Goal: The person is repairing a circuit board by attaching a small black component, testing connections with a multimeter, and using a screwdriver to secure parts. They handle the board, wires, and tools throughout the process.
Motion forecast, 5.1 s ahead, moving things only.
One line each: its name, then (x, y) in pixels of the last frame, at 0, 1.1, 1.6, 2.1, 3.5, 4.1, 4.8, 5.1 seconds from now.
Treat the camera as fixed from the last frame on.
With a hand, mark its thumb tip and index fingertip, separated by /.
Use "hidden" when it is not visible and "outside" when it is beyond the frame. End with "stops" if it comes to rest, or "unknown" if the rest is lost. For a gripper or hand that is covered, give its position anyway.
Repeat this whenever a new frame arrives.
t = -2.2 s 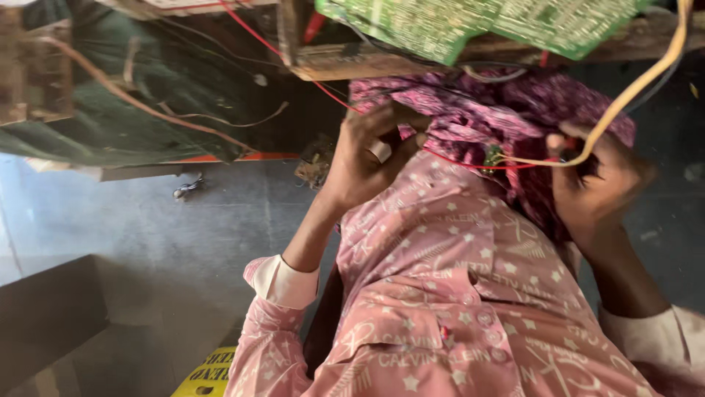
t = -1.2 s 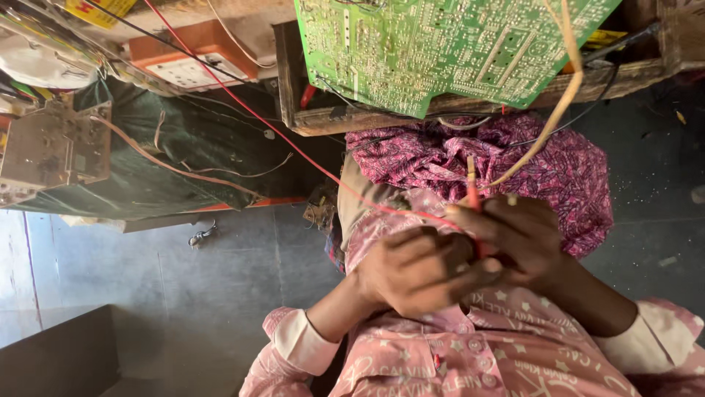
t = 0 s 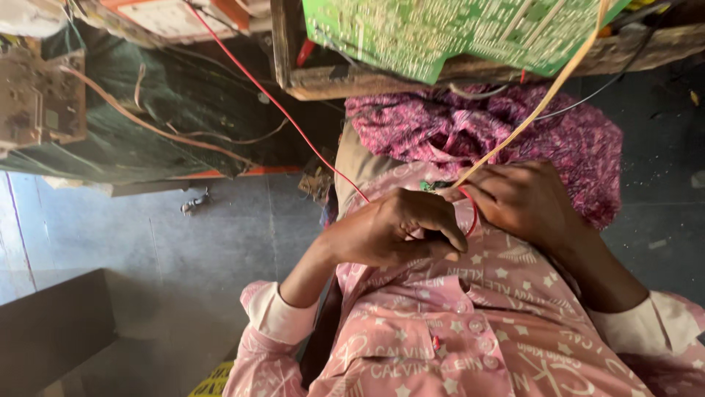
red multimeter probe: hidden (547, 167) (510, 156) (520, 134) (690, 43) outside outside outside
small round yellow flux tin: hidden hidden (416, 98) (428, 102) hidden hidden outside outside
large green circuit board: (452, 29) (452, 29) (452, 29) (452, 29) (452, 29) outside outside outside
small black component on beige wire: (430, 185) (446, 169) stops
left hand: (448, 253)/(461, 248) outside (402, 134)/(313, 113) (417, 131)/(351, 113) outside (469, 96)/(463, 74) (518, 15)/outside (492, 85)/(492, 48)
right hand: (463, 192)/(469, 183) (517, 139)/(535, 121) (464, 137)/(479, 112) (478, 124)/(489, 102) (625, 17)/outside outside outside unknown

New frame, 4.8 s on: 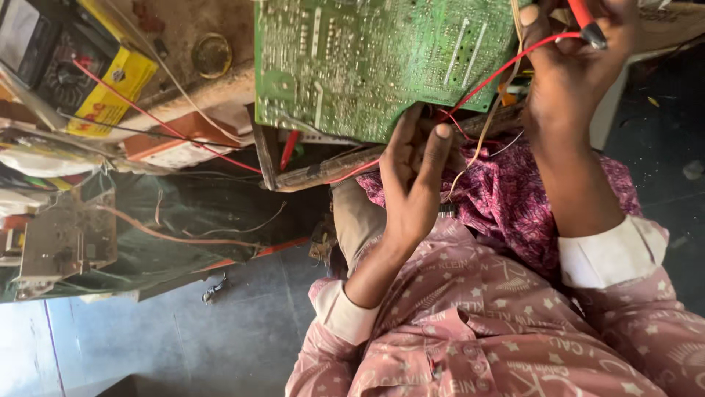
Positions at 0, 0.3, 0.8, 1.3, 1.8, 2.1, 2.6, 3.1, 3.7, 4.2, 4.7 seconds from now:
red multimeter probe: (582, 15) (565, 30) (543, 49) (568, 45) (548, 116) (512, 94) (504, 82) (471, 106) (466, 110) (462, 112) (454, 126)
large green circuit board: (380, 61) (354, 84) (392, 85) (410, 80) (408, 80) (403, 70) (388, 76) (385, 76) (386, 74) (384, 77) (380, 81)
left hand: (445, 125)/(442, 107) (445, 167)/(438, 139) (484, 150)/(476, 126) (463, 132)/(456, 125) (459, 115)/(462, 127) (461, 116)/(471, 121) (456, 108)/(476, 119) (454, 122)/(467, 123) stops

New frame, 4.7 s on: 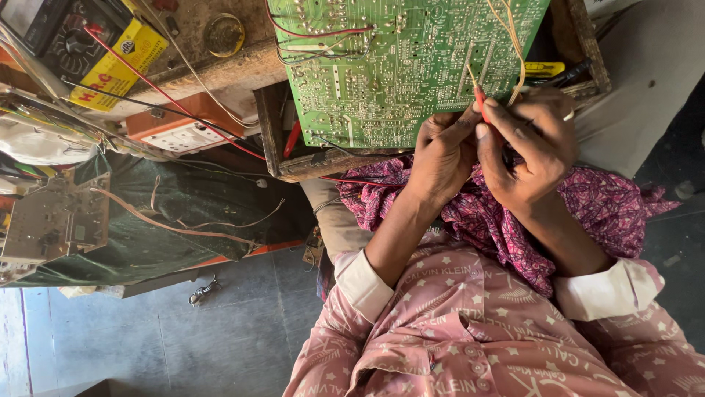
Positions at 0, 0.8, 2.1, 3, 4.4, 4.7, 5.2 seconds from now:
red multimeter probe: (484, 107) (483, 121) (483, 119) (479, 118) (501, 123) (495, 118) (494, 125)
left hand: (472, 114)/(486, 112) (470, 116)/(461, 142) (464, 118)/(448, 151) (458, 120)/(464, 126) (460, 117)/(466, 115) (462, 118)/(462, 131) (459, 118)/(469, 113)
right hand: (483, 122)/(487, 98) (491, 134)/(491, 113) (491, 135)/(491, 116) (491, 138)/(486, 121) (505, 129)/(508, 114) (501, 129)/(504, 111) (494, 131)/(499, 113)

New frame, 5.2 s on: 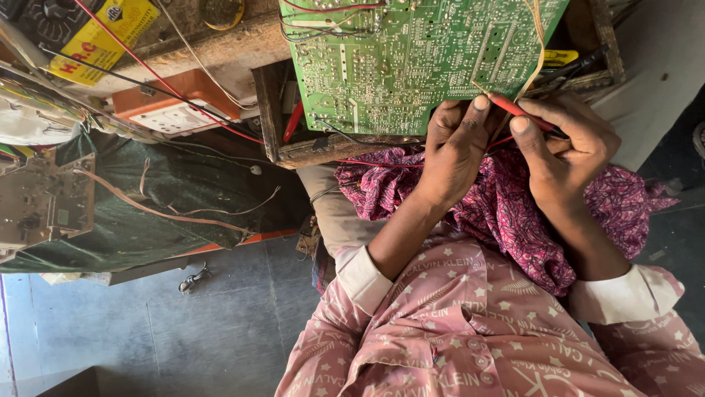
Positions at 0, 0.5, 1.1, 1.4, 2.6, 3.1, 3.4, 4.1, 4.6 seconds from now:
red multimeter probe: (518, 111) (520, 111) (544, 77) (543, 66) (533, 75) (535, 70) (533, 70) (519, 93) (507, 106)
right hand: (518, 117)/(523, 99) (523, 115)/(527, 97) (543, 99)/(552, 88) (544, 88)/(553, 73) (540, 96)/(547, 78) (549, 90)/(551, 71) (546, 86)/(550, 74) (524, 110)/(531, 99) (505, 130)/(504, 127)

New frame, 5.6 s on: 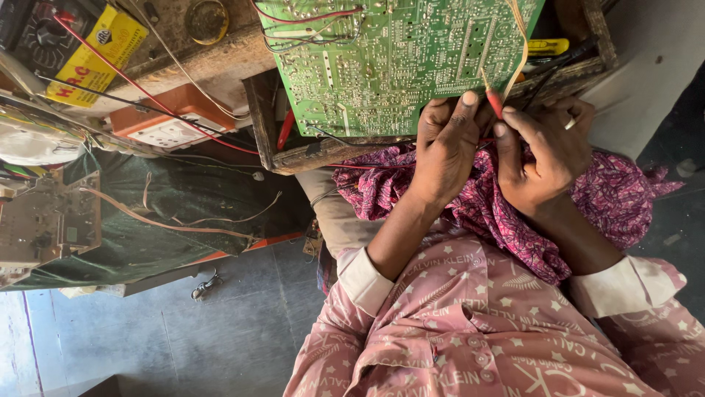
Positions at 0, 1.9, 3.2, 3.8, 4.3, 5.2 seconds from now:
red multimeter probe: (496, 105) (384, 128) (434, 118) (517, 123) (515, 97) (506, 98)
small round yellow flux tin: (206, 22) hidden (344, 85) (371, 145) (417, 152) (412, 148)
left hand: (466, 98)/(475, 98) (227, 39)/(161, 24) (352, 117)/(300, 124) (382, 164)/(332, 146) (426, 175)/(376, 158) (418, 173)/(371, 155)
right hand: (501, 120)/(506, 109) (371, 136)/(374, 109) (416, 120)/(422, 95) (508, 137)/(520, 110) (509, 117)/(521, 89) (503, 122)/(515, 93)

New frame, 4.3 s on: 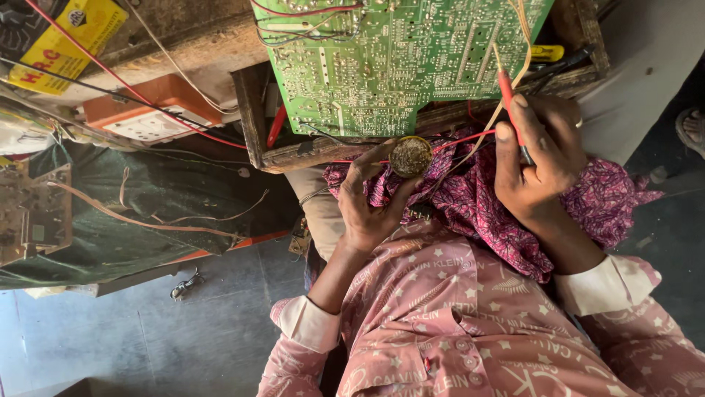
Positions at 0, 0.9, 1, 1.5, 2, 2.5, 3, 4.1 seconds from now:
red multimeter probe: (510, 105) (501, 105) (498, 108) (500, 118) (509, 106) (504, 104) (496, 118) (508, 105)
left hand: (418, 180)/(369, 162) (410, 178)/(363, 158) (411, 177)/(367, 157) (410, 177)/(364, 155) (409, 176)/(352, 154) (408, 175)/(361, 151) (406, 174)/(354, 150) (407, 174)/(361, 150)
right hand: (503, 125)/(516, 97) (497, 129)/(510, 101) (496, 133)/(508, 106) (499, 138)/(511, 115) (513, 129)/(526, 103) (506, 125)/(518, 99) (499, 138)/(508, 116) (511, 124)/(522, 99)

